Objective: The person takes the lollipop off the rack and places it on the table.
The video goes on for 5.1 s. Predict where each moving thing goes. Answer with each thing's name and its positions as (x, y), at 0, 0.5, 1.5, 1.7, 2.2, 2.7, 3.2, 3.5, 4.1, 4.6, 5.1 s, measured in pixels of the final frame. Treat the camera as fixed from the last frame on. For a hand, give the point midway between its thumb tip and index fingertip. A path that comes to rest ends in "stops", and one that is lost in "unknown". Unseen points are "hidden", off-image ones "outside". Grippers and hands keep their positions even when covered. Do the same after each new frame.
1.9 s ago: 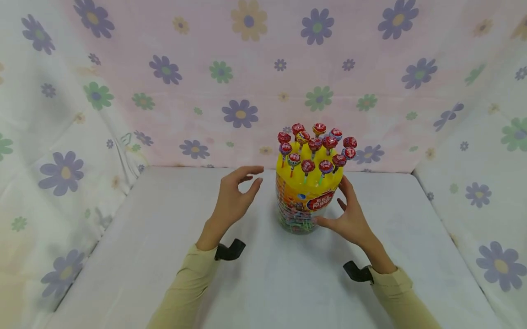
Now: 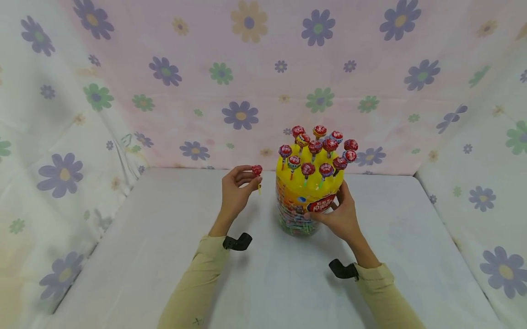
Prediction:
red lollipop with yellow stick: (257, 171) (255, 184) (252, 190) stops
purple lollipop with red stick: (285, 152) (285, 152) (285, 152) (285, 152) (285, 152) (285, 152) (282, 149) (278, 145) (251, 146) (240, 170) (238, 184)
left hand: (252, 173) (251, 185) (246, 192) (246, 192) (245, 189) (256, 158) (274, 153) (271, 148) (248, 149) (238, 173) (235, 186)

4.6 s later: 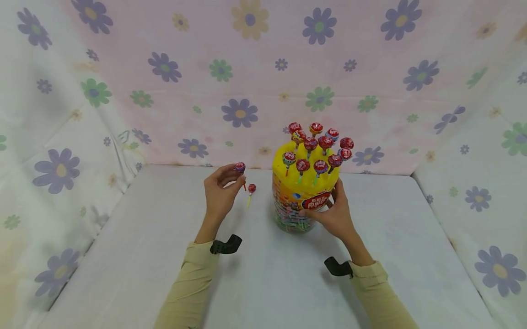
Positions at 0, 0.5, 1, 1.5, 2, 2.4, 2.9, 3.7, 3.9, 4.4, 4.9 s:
purple lollipop with red stick: (240, 168) (237, 182) (240, 186) (242, 188) stops
green lollipop with red stick: (289, 159) (289, 159) (289, 159) (289, 159) (289, 159) (289, 159) (289, 159) (289, 158) (290, 158) (287, 152) (266, 154)
left hand: (237, 171) (234, 184) (236, 188) (237, 189) (238, 190) (238, 182) (247, 166) (280, 164) (282, 163) (279, 157) (260, 158)

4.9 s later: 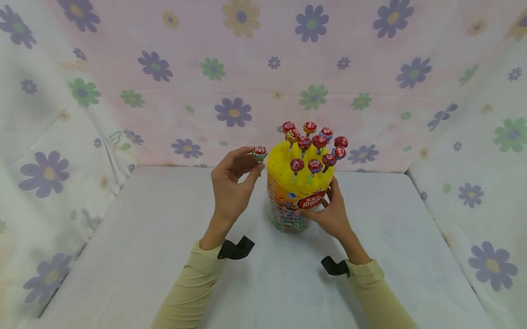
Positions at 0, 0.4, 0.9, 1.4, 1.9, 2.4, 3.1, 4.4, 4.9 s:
green lollipop with red stick: (259, 154) (246, 157) (231, 166) (226, 173) (227, 184) (228, 186) (230, 187) hidden hidden
left hand: (253, 158) (241, 162) (228, 170) (221, 175) (222, 187) (223, 190) (225, 190) (236, 164) (255, 144)

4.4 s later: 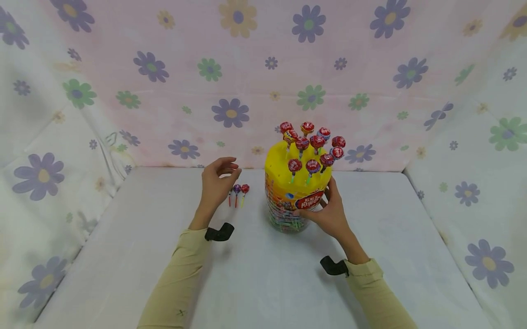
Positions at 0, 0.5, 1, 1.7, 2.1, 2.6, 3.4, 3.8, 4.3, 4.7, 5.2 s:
red lollipop with yellow stick: (286, 128) (286, 128) (285, 129) (279, 121) (250, 133) (232, 154) (217, 180) (218, 185) (220, 187) stops
left hand: (234, 164) (253, 145) (277, 135) (273, 127) (245, 138) (228, 160) (213, 185) (213, 190) stops

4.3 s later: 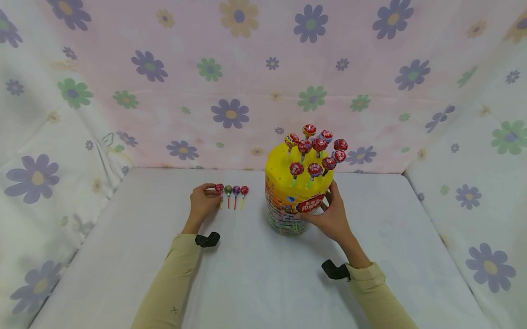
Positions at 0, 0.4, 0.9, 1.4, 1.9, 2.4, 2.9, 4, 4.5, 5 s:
dark red lollipop with green stick: (296, 170) (296, 170) (296, 170) (296, 170) (296, 170) (296, 170) (298, 170) (226, 162) (210, 184) (207, 191)
left hand: (214, 191) (215, 192) (213, 192) (217, 185) (236, 172) (269, 170) (291, 176) (223, 167) (206, 188) (202, 194)

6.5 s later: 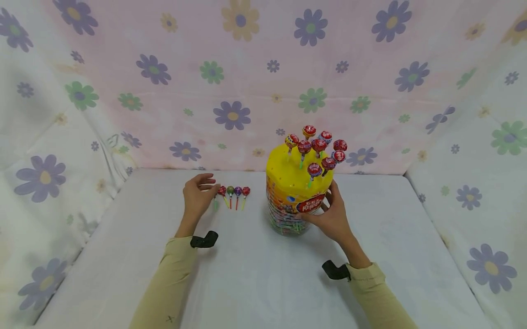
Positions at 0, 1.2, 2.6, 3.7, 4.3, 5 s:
orange-yellow lollipop: (291, 142) (291, 141) (224, 161) (204, 190) (207, 191) hidden
left hand: (211, 179) (284, 145) (220, 166) (198, 194) (201, 194) (225, 168)

